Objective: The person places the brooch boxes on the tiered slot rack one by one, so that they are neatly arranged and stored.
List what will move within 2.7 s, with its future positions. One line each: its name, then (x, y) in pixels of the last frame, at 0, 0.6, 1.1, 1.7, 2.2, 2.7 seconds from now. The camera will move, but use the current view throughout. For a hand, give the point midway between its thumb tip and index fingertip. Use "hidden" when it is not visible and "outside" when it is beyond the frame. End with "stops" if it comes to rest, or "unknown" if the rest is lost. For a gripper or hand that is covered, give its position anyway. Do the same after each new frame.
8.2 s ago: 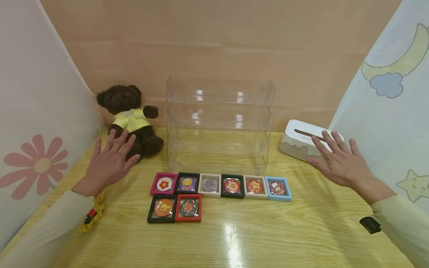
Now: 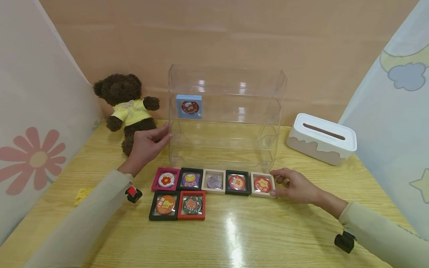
beige box with red and yellow star brooch: (263, 185) (269, 187) (273, 180) (272, 151) (262, 129) (246, 116)
right hand: (275, 186) (282, 184) (290, 175) (294, 150) (281, 131) (265, 116)

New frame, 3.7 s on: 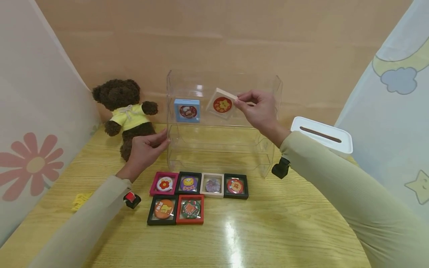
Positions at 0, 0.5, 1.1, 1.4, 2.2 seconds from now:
beige box with red and yellow star brooch: (222, 104) (217, 104) (215, 112) stops
right hand: (238, 100) (231, 100) (228, 106) (226, 106) (232, 106)

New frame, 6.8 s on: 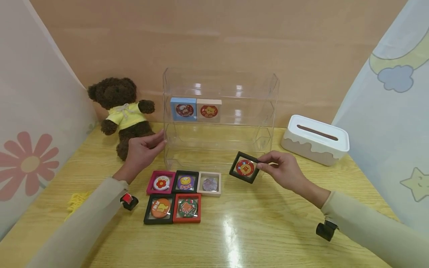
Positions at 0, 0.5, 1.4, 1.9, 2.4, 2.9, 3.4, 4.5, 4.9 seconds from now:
black box with red and yellow brooch: (245, 167) (247, 150) (244, 119) (240, 108) (238, 105) (236, 108) (234, 111) stops
right hand: (262, 166) (264, 145) (261, 113) (257, 100) (254, 97) (250, 100) (247, 103) (249, 101) (243, 115)

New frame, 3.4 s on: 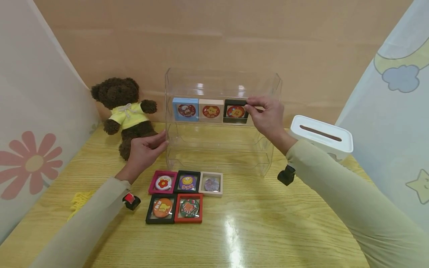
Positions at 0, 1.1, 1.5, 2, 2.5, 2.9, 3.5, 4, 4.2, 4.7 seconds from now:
right hand: (249, 103) (251, 101) (245, 116) (230, 156) (230, 180) (227, 185) stops

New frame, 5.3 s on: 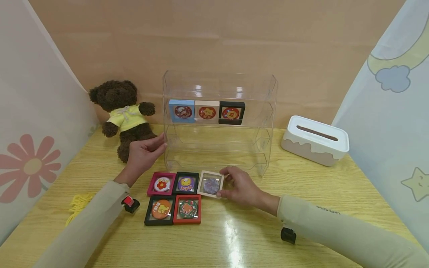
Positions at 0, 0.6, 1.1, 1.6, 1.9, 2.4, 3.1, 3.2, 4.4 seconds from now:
beige box with purple brooch: (211, 184) (212, 184) (216, 179) (225, 168) (232, 159) (242, 140) (257, 114) (260, 109) (262, 98)
right hand: (221, 186) (223, 185) (229, 177) (238, 164) (246, 154) (258, 133) (274, 106) (277, 101) (277, 89)

